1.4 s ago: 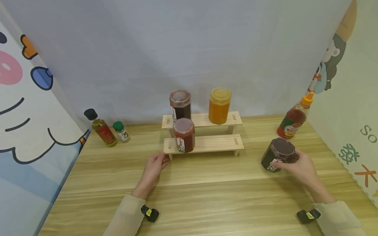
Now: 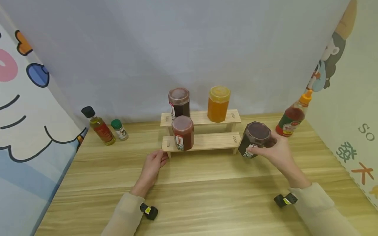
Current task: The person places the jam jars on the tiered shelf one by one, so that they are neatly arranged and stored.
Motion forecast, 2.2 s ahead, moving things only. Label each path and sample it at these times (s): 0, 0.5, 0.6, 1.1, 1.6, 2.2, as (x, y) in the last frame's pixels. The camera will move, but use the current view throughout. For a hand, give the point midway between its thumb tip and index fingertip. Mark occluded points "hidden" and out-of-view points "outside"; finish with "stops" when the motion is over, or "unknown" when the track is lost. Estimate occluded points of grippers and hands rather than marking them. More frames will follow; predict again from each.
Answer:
dark purple jam jar: (254, 139) (237, 133) (234, 132) (228, 130) (225, 130) (223, 131)
right hand: (246, 139) (229, 133) (227, 131) (221, 130) (218, 131) (217, 131)

